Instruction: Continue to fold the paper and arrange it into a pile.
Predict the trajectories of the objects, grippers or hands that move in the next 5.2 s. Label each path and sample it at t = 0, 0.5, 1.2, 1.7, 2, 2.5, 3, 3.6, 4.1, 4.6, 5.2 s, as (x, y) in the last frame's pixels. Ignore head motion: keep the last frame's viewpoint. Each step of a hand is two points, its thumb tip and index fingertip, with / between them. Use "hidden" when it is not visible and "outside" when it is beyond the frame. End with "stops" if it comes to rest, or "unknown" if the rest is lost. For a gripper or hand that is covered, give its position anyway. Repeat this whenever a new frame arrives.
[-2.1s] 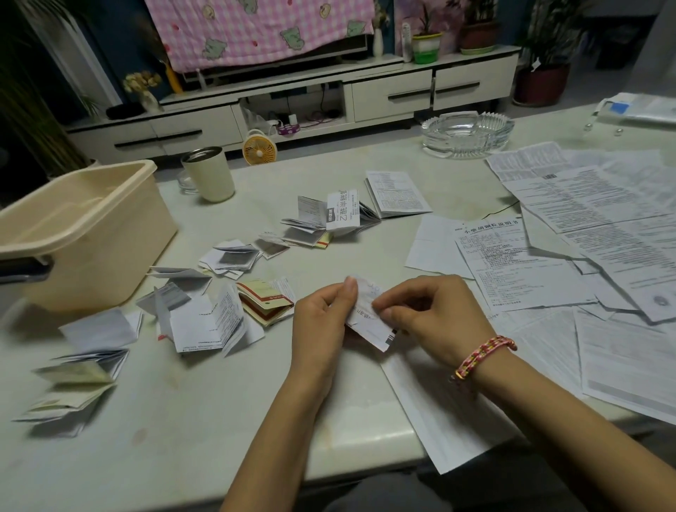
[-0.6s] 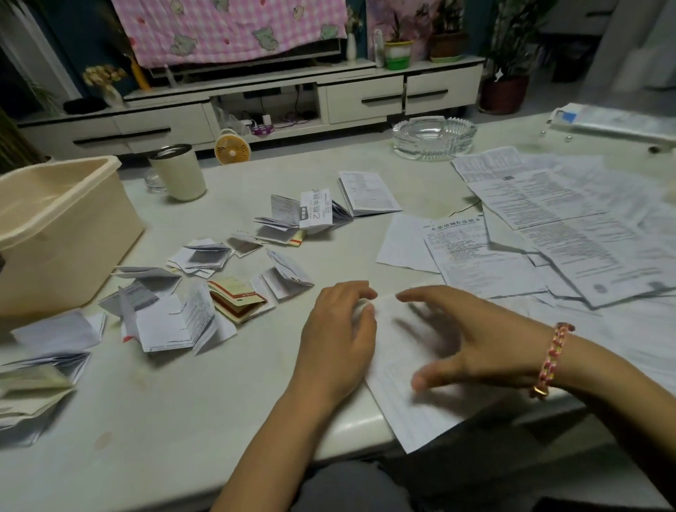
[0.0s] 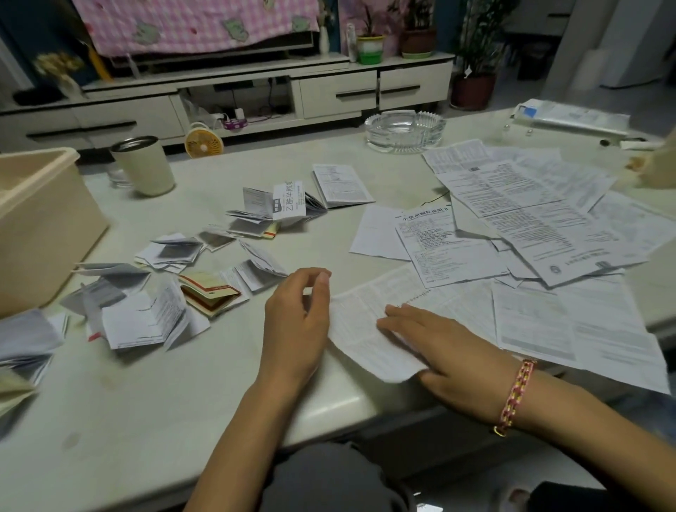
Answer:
white printed leaflet with bold heading: (446, 246) (446, 246) (401, 228) (408, 259) (394, 261) (388, 276) (368, 263) (270, 259) (260, 260) (262, 248) (262, 248)
left hand: (322, 273)/(334, 272) (331, 276)/(342, 276) (358, 224)/(379, 233) (395, 248)/(411, 242) (378, 244)/(394, 241) (380, 257)/(392, 263) (347, 239)/(358, 243) (217, 256)/(201, 229) (232, 251)/(227, 227) (350, 253)/(360, 236) (377, 263)/(384, 244)
right hand: (400, 358)/(364, 302) (412, 329)/(402, 289) (404, 265)/(404, 231) (425, 240)/(438, 202) (406, 262)/(400, 252) (420, 255)/(393, 260) (384, 249)/(374, 244) (299, 263)/(290, 245) (276, 270)/(265, 259) (371, 249)/(349, 240) (487, 255)/(491, 255)

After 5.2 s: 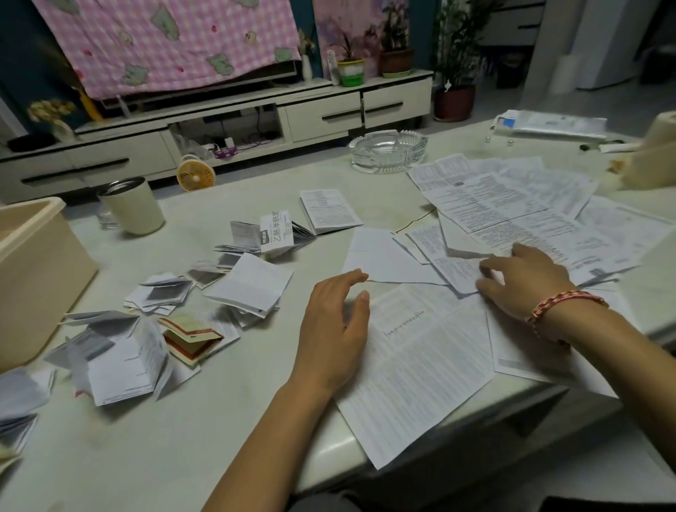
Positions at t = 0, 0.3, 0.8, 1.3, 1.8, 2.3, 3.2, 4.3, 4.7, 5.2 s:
long white printed instruction sheet: (520, 222) (520, 222) (520, 222) (527, 225) (488, 238) (428, 311) (389, 290) (397, 313) (391, 329) (382, 307)
left hand: (365, 293)/(371, 272) (366, 292)/(373, 271) (367, 292)/(374, 279) (369, 294)/(376, 282) (368, 289)/(378, 280) (393, 278)/(377, 259) (348, 267)/(369, 260) (355, 285)/(368, 284) (358, 281)/(374, 282) (364, 276)/(394, 283)
right hand: (477, 273)/(482, 272) (472, 281)/(487, 280) (469, 281)/(494, 298) (528, 270)/(533, 271) (472, 289)/(482, 267) (414, 280)/(380, 273) (413, 264)/(407, 252) (440, 279)/(412, 279) (406, 310)/(400, 296) (384, 280)/(387, 279)

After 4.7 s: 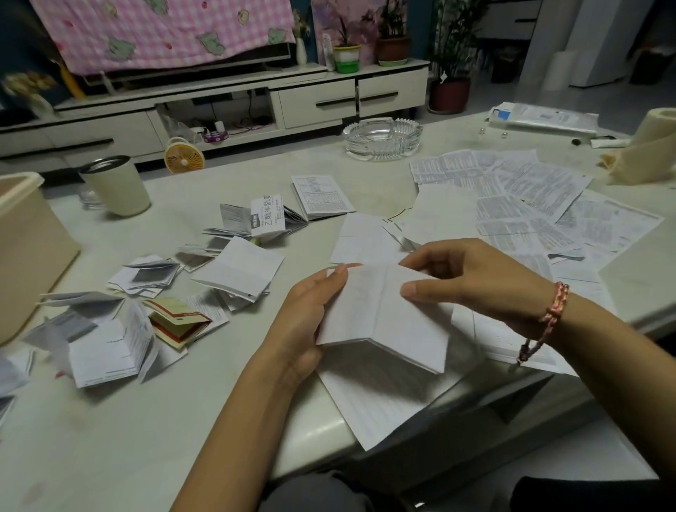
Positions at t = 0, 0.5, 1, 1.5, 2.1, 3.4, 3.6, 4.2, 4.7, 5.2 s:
long white printed instruction sheet: (384, 311) (376, 289) (354, 289) (344, 257) (313, 192) (318, 194) stops
small cream printed leaflet: (441, 213) (441, 213) (441, 213) (441, 213) (441, 213) (420, 216) (383, 216) (382, 254) (381, 239) (380, 246)
left hand: (350, 267)/(367, 267) (356, 261)/(387, 269) (333, 265)/(345, 267) (327, 266)/(334, 277) (313, 227)/(324, 213) (343, 232)/(350, 228) (356, 209)/(349, 217) (372, 249)/(383, 234) (358, 238)/(371, 241) (364, 239)/(360, 227)
right hand: (398, 295)/(392, 282) (377, 266)/(380, 264) (363, 268)/(364, 248) (369, 243)/(376, 244) (347, 197)/(335, 196) (433, 219)/(445, 231) (392, 207)/(384, 216) (380, 243)/(394, 223) (395, 243)/(388, 222) (382, 236)/(386, 242)

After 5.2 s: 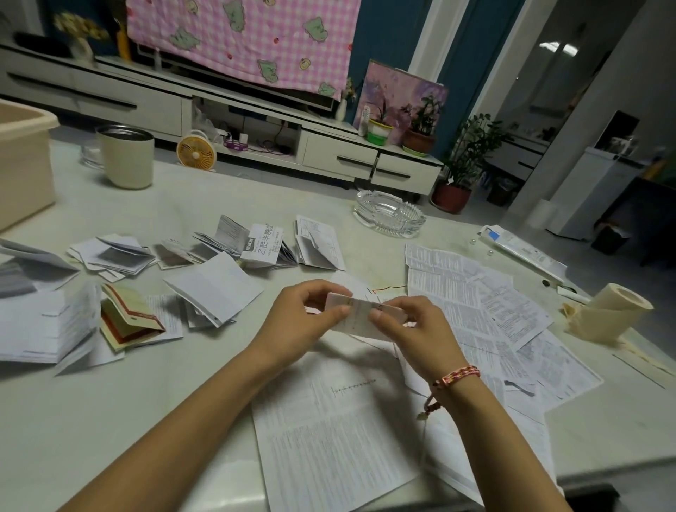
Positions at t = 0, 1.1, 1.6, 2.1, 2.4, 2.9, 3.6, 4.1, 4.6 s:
small cream printed leaflet: (363, 317) (327, 283) (272, 294) (221, 305) stops
long creased densely printed leaflet: (459, 322) (459, 322) (459, 322) (459, 322) (459, 322) (459, 322) (451, 323) (438, 312) (400, 347)
left hand: (351, 305)/(353, 293) (302, 274)/(310, 277) (267, 251)/(286, 240) (288, 267)/(299, 255) (325, 297)/(335, 290) (334, 305)/(344, 300) (345, 314)/(354, 314) (364, 289)/(359, 293) (348, 320)/(366, 312)
right hand: (369, 309)/(371, 316) (315, 299)/(324, 299) unknown

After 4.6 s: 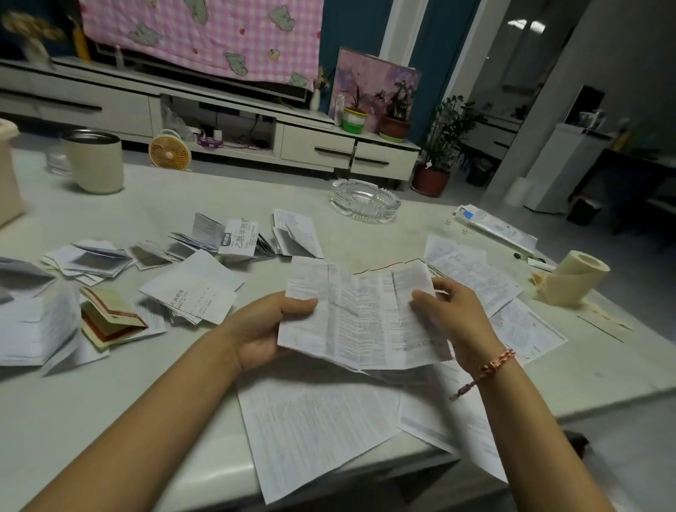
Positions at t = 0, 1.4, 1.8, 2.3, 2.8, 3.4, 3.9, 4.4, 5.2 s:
long creased densely printed leaflet: (361, 317) (351, 302) (339, 332) (355, 323) (351, 331) (329, 308) (304, 289) (230, 267) (200, 285)
left hand: (322, 301)/(339, 292) (310, 293)/(328, 291) (321, 310)/(331, 305) (321, 276)/(343, 289) (308, 284)/(335, 301) (333, 294)/(339, 293) (307, 272)/(296, 256) (195, 228)/(199, 215) (304, 289)/(313, 288)
right hand: (417, 292)/(412, 286) (386, 314)/(371, 301) (405, 308)/(370, 305) (376, 298)/(383, 303) (383, 314)/(369, 310) (336, 296)/(340, 278) (311, 299)/(303, 304) (241, 279)/(235, 284) (338, 290)/(341, 275)

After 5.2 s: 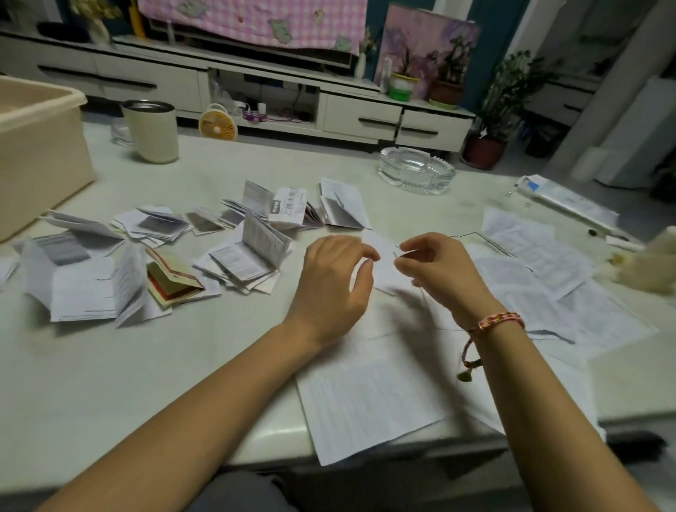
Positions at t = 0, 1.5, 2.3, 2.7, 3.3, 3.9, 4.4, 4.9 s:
white leaflet with two text columns: (518, 296) (418, 237) (418, 323) (428, 275) (417, 286) (384, 263) (327, 228) (265, 249)
left hand: (367, 260)/(375, 260) (419, 248)/(438, 258) (422, 330)/(430, 306) (404, 278)/(389, 254) (400, 274)/(402, 265) (347, 247)/(328, 222) (280, 216)/(277, 197) (187, 202)/(183, 179)
right hand: (400, 263)/(404, 248) (457, 246)/(431, 228) (413, 305)/(406, 286) (452, 262)/(453, 260) (433, 274)/(432, 276) (409, 268)/(407, 253) (337, 255)/(330, 241) (272, 271)/(283, 260)

